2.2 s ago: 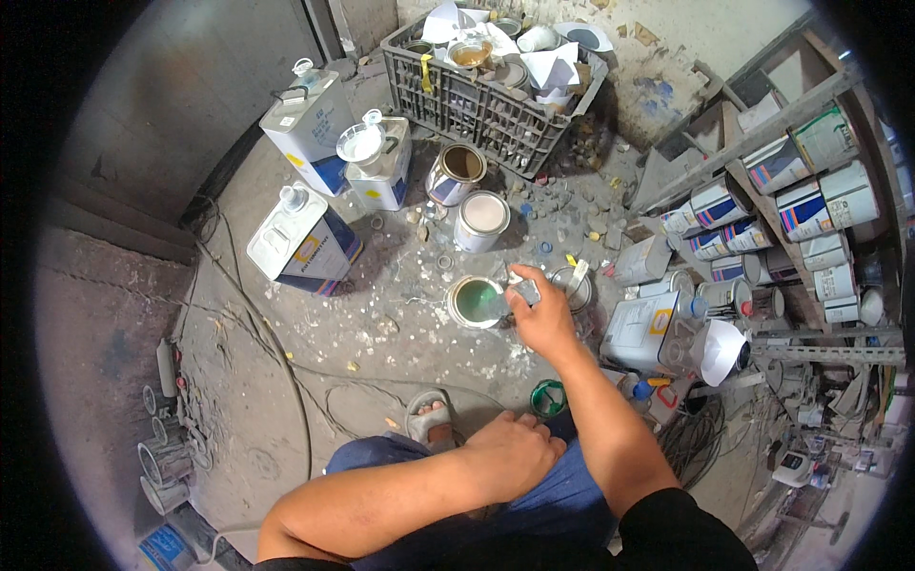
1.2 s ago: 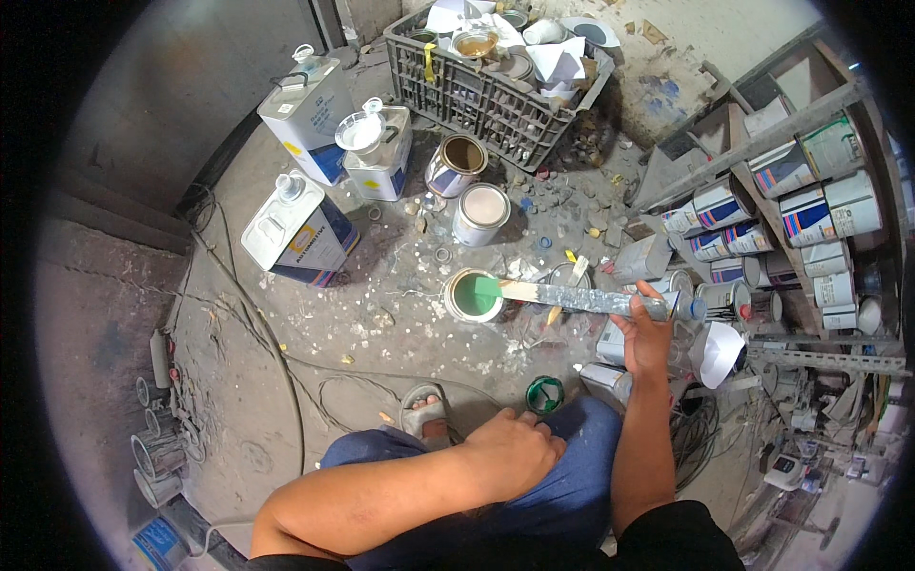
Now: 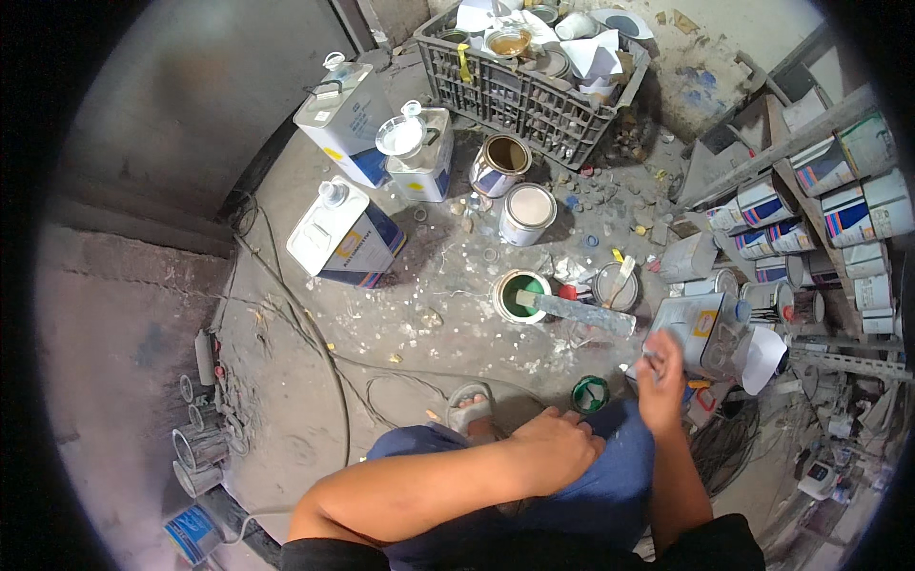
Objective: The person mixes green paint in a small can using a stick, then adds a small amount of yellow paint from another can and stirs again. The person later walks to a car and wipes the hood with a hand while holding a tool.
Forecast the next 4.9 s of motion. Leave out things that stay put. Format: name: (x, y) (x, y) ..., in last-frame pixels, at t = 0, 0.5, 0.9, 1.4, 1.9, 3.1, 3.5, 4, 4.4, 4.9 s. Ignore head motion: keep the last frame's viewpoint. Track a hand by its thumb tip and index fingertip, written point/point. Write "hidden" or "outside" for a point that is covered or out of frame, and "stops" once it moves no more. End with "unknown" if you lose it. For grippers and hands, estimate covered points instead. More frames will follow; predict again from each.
green paint can lid: (590, 394) (590, 394) (590, 394) (590, 394) (584, 392) (459, 356) (513, 220) (530, 206) stops
left hand: (571, 462)/(580, 448) (561, 497)/(571, 480) (499, 541)/(499, 529) (503, 483)/(497, 474) (546, 399)/(544, 403) (429, 366)/(419, 357) (478, 230)/(473, 227) (472, 234)/(470, 232) (405, 448)/(407, 452) (396, 568)/(407, 535)
right hand: (636, 364)/(655, 333) (588, 485)/(601, 453) outside/(553, 553) outside outside outside outside outside outside outside

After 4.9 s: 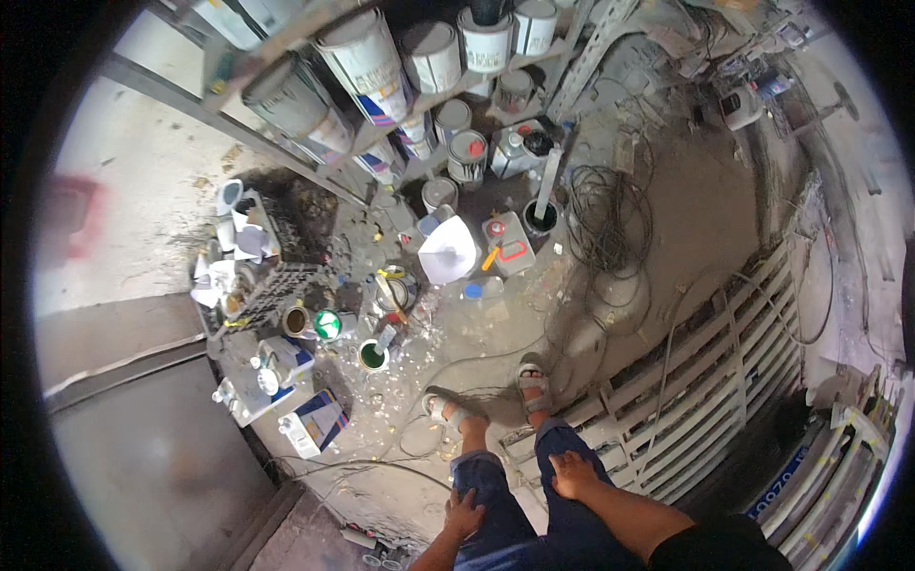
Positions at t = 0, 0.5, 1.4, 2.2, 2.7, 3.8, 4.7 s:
left hand: (484, 510)/(474, 490) (502, 509)/(499, 495) (462, 470)/(456, 461) (682, 306)/(668, 306) (782, 224)/(774, 220) (824, 183)/(821, 184) (854, 222)/(851, 219)
right hand: (552, 478)/(553, 457) (613, 466)/(611, 443) (632, 502)/(642, 483) (648, 484)/(647, 479) (706, 424)/(697, 428) (817, 328)/(812, 330) (811, 305)/(802, 310)

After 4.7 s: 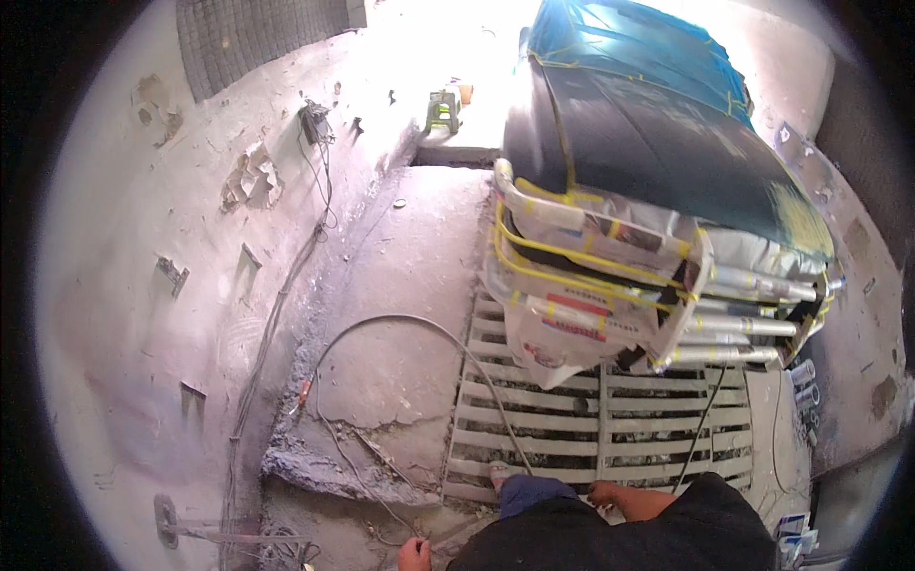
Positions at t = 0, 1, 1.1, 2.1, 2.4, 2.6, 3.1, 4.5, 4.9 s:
orange air blow gun with hose: (303, 394) (303, 394) (303, 394) (303, 394) (309, 394) (306, 381) (251, 303) (359, 197) (391, 179)
left hand: (426, 542)/(420, 542) (287, 441)/(292, 444) (288, 442)/(293, 446) (303, 425)/(297, 419) (308, 424)/(307, 427) (303, 416)/(303, 421) (243, 328)/(242, 340) (374, 154)/(382, 158) (411, 118)/(422, 121)
right hand: (586, 499)/(587, 493) (447, 407)/(453, 402) (442, 405)/(447, 400) (365, 424)/(368, 418) (364, 427)/(368, 422) (365, 431)/(369, 425) (297, 355)/(301, 324) (353, 224)/(373, 204) (383, 208)/(395, 197)

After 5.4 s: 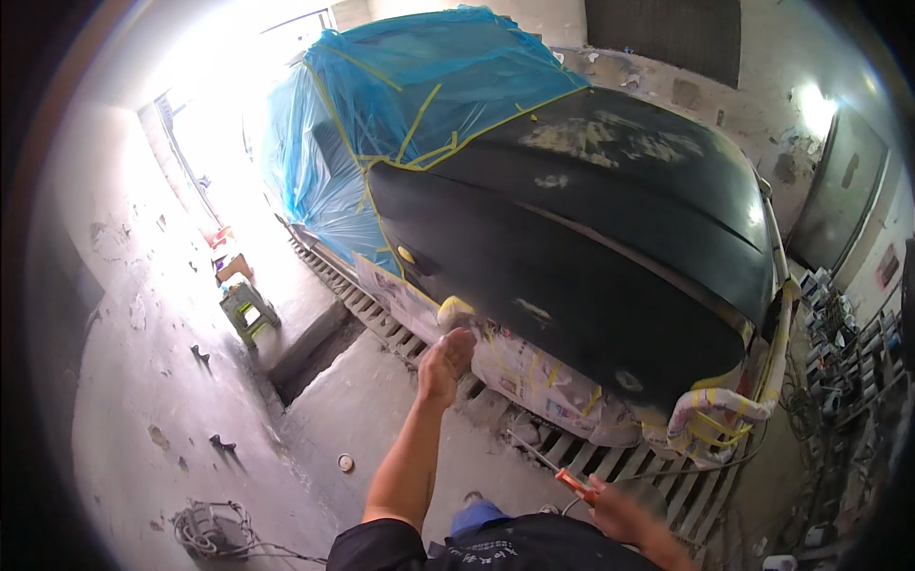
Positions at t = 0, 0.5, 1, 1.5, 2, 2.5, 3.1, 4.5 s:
orange air blow gun with hose: (575, 485) (539, 408) (517, 369) (487, 327) (507, 345) (500, 324) (491, 320) hidden
left hand: (442, 338)/(463, 331) (439, 228)/(426, 211) (470, 205)/(451, 183) (428, 193)/(404, 185) (431, 213)/(406, 211) (452, 222)/(422, 222) (411, 217)/(392, 221) (423, 288)/(422, 292)
right hand: (588, 514)/(589, 479) (529, 435)/(543, 400) (501, 391)/(525, 370) (474, 343)/(485, 323) (496, 371)/(502, 341) (499, 351)/(495, 322) (493, 355)/(486, 318) unknown

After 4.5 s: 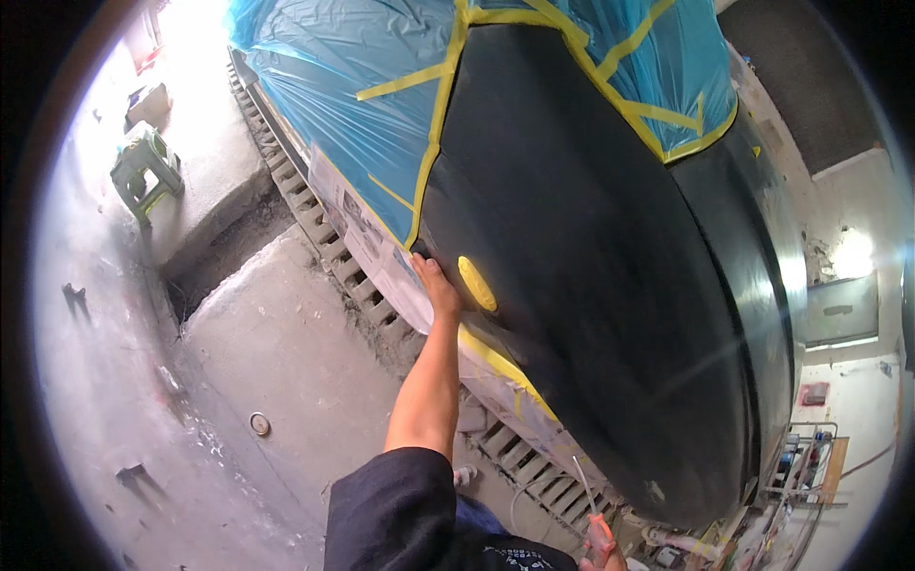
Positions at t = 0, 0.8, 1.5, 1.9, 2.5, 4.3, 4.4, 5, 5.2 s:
orange air blow gun with hose: hidden hidden (620, 566) (623, 568) (623, 568) outside outside outside outside
left hand: (429, 263)/(418, 255) (468, 291)/(463, 267) (577, 416)/(542, 392) (577, 337)/(543, 299) (629, 325)/(611, 267) (713, 504)/(724, 495) (713, 503)/(723, 493) (638, 501)/(654, 508) (628, 495)/(643, 502)

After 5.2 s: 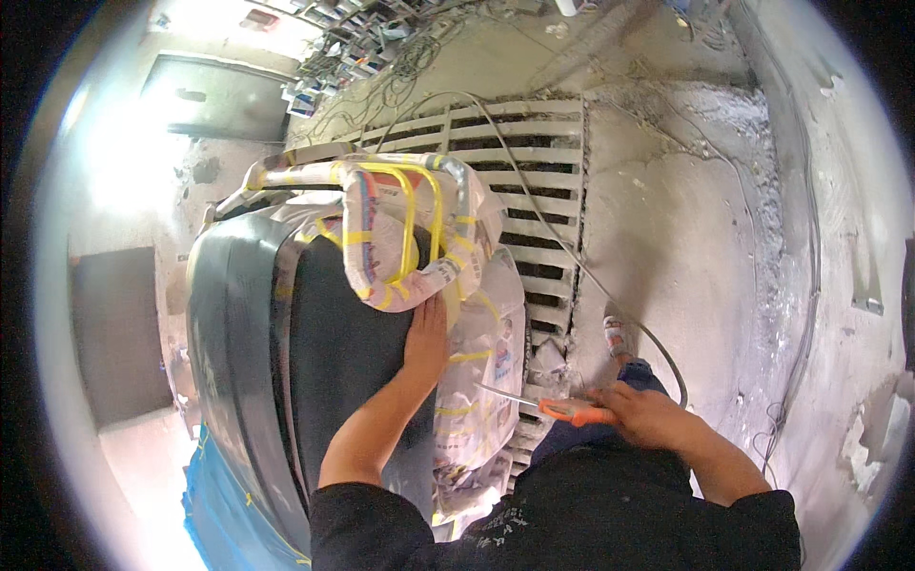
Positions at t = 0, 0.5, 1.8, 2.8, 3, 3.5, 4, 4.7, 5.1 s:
orange air blow gun with hose: (568, 410) (584, 414) (565, 418) (531, 485) (538, 482) (534, 472) (526, 381) (493, 382) (461, 415)
left hand: (447, 336)/(439, 300) (444, 354)/(451, 325) (440, 428)/(437, 409) (446, 532)/(442, 514) (443, 510)/(436, 491) (423, 526)/(398, 530) (411, 500)/(428, 507) (417, 526)/(430, 524) (374, 488)/(361, 510)
right hand: (620, 425)/(595, 392) (631, 427)/(612, 395) (614, 421)/(590, 398) (559, 487)/(546, 469) (567, 492)/(551, 470) (558, 484)/(538, 465) (561, 395)/(542, 371) (525, 401)/(507, 371) (493, 436)/(468, 407)

